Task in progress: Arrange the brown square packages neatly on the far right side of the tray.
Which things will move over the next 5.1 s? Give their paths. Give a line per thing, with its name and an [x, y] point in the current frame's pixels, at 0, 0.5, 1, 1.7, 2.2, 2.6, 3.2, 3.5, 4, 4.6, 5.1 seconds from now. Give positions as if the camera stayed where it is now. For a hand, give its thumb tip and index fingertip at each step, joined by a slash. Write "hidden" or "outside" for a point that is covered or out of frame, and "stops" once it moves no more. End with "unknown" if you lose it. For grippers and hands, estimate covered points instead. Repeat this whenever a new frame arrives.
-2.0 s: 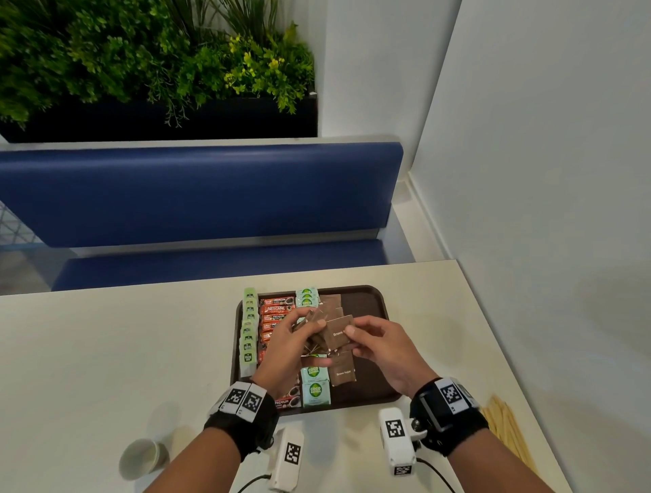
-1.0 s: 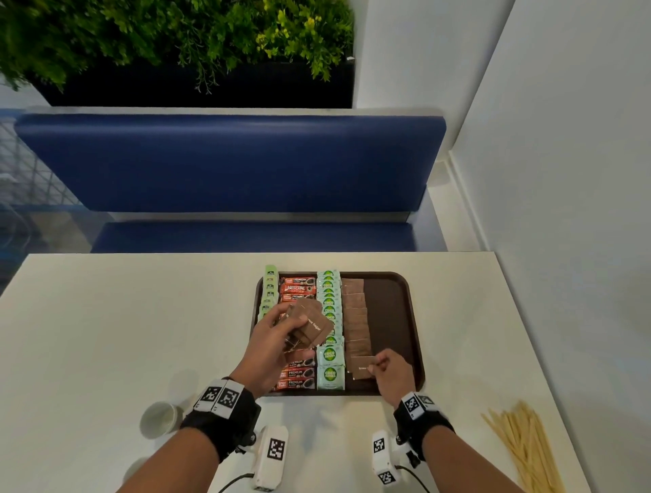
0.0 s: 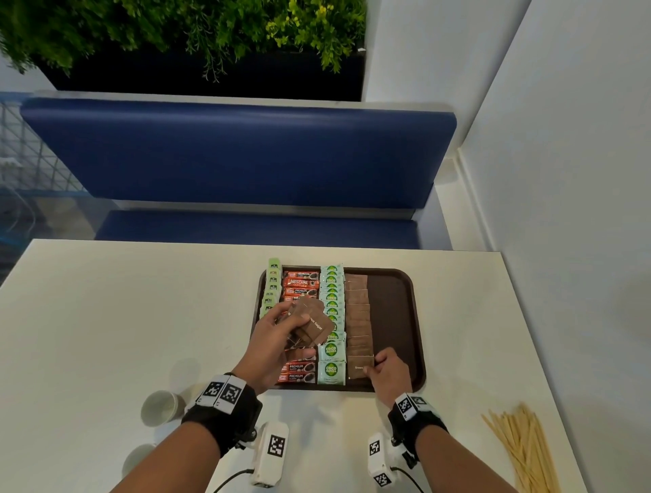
stack of brown sugar packets: [310, 322] [319, 309] [320, 308] [313, 315] [309, 315] [308, 315] [315, 298] [320, 288] [317, 296] [313, 298] [303, 293]
brown sugar packet: hidden hidden [344, 312] [365, 371] [363, 373] stops
brown sugar packet: hidden hidden hidden hidden hidden hidden hidden hidden [337, 297] [364, 282] [359, 272]
left hand: [309, 318]/[304, 305] [329, 310]/[323, 298] [327, 308]/[321, 296] [316, 313]/[309, 300] [312, 313]/[306, 300] [311, 311]/[305, 299] [316, 295]/[309, 283] [331, 282]/[324, 271] [330, 289]/[323, 281] [315, 291]/[309, 284] [305, 287]/[300, 280]
right hand: [367, 369]/[377, 365] [331, 319]/[343, 308] [348, 311]/[355, 304] [373, 377]/[374, 375] [370, 379]/[375, 373] [367, 380]/[378, 367] [363, 305]/[370, 303] [328, 286]/[340, 271] [340, 299]/[345, 288] [374, 290]/[371, 288] [367, 272]/[369, 270]

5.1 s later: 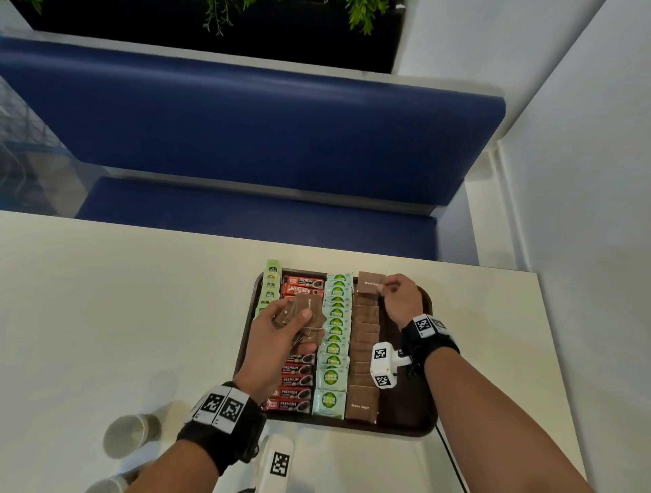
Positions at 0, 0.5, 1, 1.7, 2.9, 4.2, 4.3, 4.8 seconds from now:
stack of brown sugar packets: [303, 318] [309, 312] [307, 312] [327, 305] [303, 334] [324, 303] [326, 304] [327, 308]
brown sugar packet: hidden hidden hidden hidden hidden hidden [339, 299] [354, 304]
left hand: [307, 311]/[301, 301] [312, 305]/[306, 294] [310, 303]/[304, 294] [342, 301]/[330, 286] [308, 330]/[300, 318] [345, 306]/[327, 291] [346, 309]/[331, 291] [342, 299]/[335, 294]
right hand: [381, 287]/[383, 284] [379, 285]/[381, 284] [376, 290]/[383, 286] [344, 298]/[346, 291] [377, 292]/[378, 291] [347, 301]/[348, 301] [356, 299]/[354, 300] [367, 292]/[363, 289]

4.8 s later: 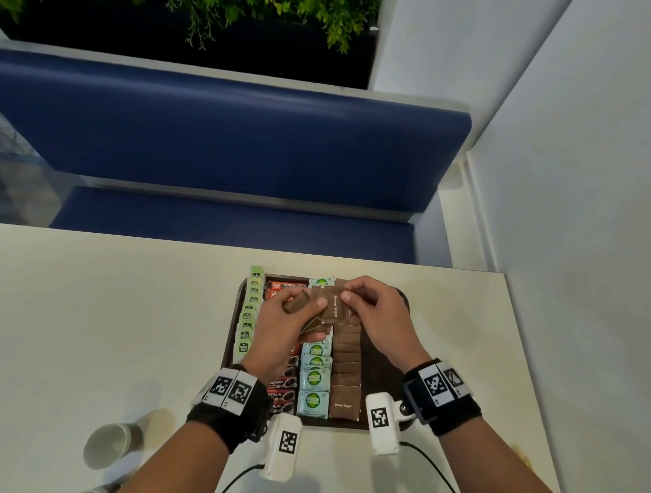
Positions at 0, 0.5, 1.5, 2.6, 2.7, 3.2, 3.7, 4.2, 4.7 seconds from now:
stack of brown sugar packets: [309, 309] [294, 318] [282, 323] [299, 304] [303, 305] [295, 309] [274, 318] stops
brown sugar packet: [335, 305] [366, 302] [346, 309] hidden hidden [347, 306] hidden hidden hidden
brown sugar packet: hidden hidden hidden [320, 293] [324, 292] [368, 287] [348, 312] stops
left hand: [323, 300]/[317, 296] [296, 311]/[290, 308] [283, 316]/[276, 312] [311, 293]/[304, 289] [313, 290]/[309, 286] [303, 296]/[299, 290] [278, 303]/[275, 296] stops
right hand: [346, 292]/[343, 290] [372, 299]/[372, 296] [353, 302]/[348, 300] [319, 297]/[320, 296] [327, 298]/[329, 297] [378, 294]/[379, 288] [363, 312]/[360, 311] [360, 314]/[360, 311] [362, 317]/[365, 307]

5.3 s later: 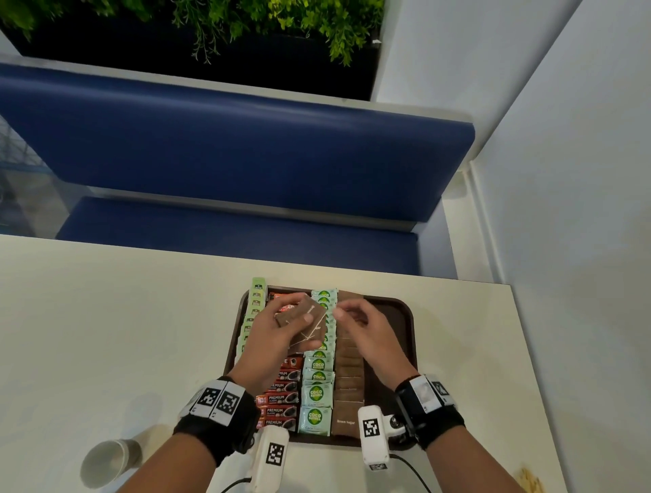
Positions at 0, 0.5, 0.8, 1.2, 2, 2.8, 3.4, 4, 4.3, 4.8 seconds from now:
stack of brown sugar packets: [305, 323] [305, 339] [311, 342] [309, 339] [288, 348] [287, 351] [309, 340] [283, 344] [276, 345] [276, 345]
brown sugar packet: hidden [345, 311] [341, 316] [356, 302] [354, 334] [351, 337] hidden hidden hidden hidden
brown sugar packet: hidden hidden hidden hidden hidden hidden [323, 338] [362, 329] [353, 343] [350, 346]
left hand: [310, 317]/[308, 297] [313, 323]/[317, 319] [323, 318]/[324, 321] [317, 320]/[320, 323] [295, 328]/[298, 331] [288, 336]/[294, 332] [316, 337]/[311, 318] [297, 355]/[295, 340] [290, 354]/[289, 339] [292, 352]/[291, 336]
right hand: [336, 311]/[338, 307] [349, 300]/[338, 294] [332, 308]/[336, 288] [368, 304]/[364, 307] [361, 333]/[364, 334] [355, 339]/[367, 338] [330, 341]/[335, 335] [372, 333]/[369, 335] [363, 348]/[363, 350] [359, 348]/[364, 352]

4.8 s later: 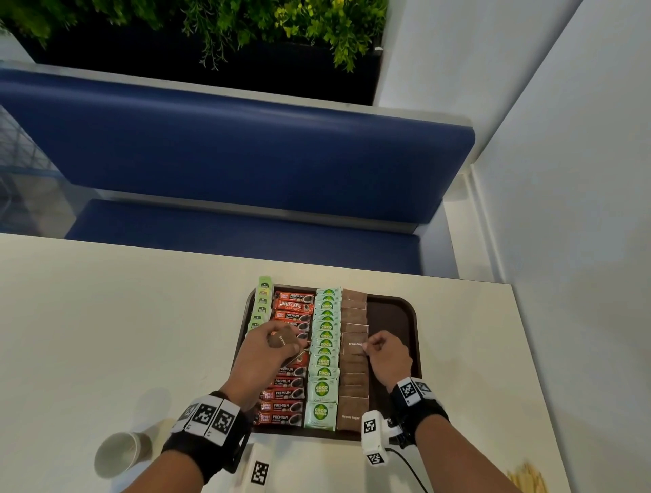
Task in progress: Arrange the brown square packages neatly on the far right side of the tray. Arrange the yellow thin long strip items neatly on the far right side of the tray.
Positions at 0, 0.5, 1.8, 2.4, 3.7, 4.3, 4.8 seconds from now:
stack of brown sugar packets: [284, 340] [299, 346] hidden hidden hidden hidden hidden
brown sugar packet: hidden hidden [354, 332] [356, 350] stops
left hand: [299, 347]/[298, 331] [301, 345]/[312, 329] [340, 331]/[340, 327] [304, 348]/[304, 338] [293, 349]/[293, 342] [389, 390]/[390, 377] outside
right hand: [363, 345]/[368, 349] [369, 338]/[373, 337] [359, 334]/[357, 327] [369, 352]/[367, 350] [366, 356]/[377, 353] outside outside

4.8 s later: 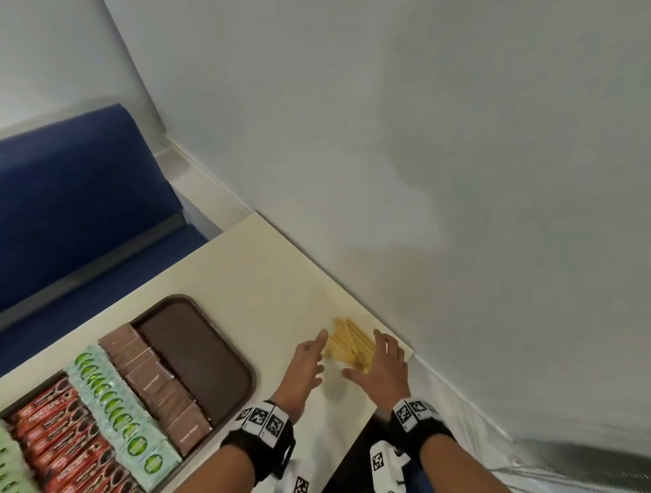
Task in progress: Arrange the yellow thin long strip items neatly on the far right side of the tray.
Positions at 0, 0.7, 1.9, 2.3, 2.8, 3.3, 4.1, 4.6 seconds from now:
bunch of thin yellow sticks: [352, 345] [346, 339] [341, 355] [337, 356] [337, 357] [362, 357] [331, 369] [263, 359]
left hand: [328, 329]/[325, 343] [321, 312]/[308, 328] [312, 336]/[305, 347] [309, 343]/[310, 356] [302, 351]/[311, 365] [297, 355]/[307, 367] [301, 361]/[312, 374] [245, 320]/[268, 346]
right hand: [341, 369]/[378, 329] [335, 357]/[363, 324] [340, 372]/[342, 362] [340, 375]/[341, 365] [341, 373]/[342, 359] [346, 351]/[349, 355] [342, 377]/[341, 367] [243, 342]/[233, 362]

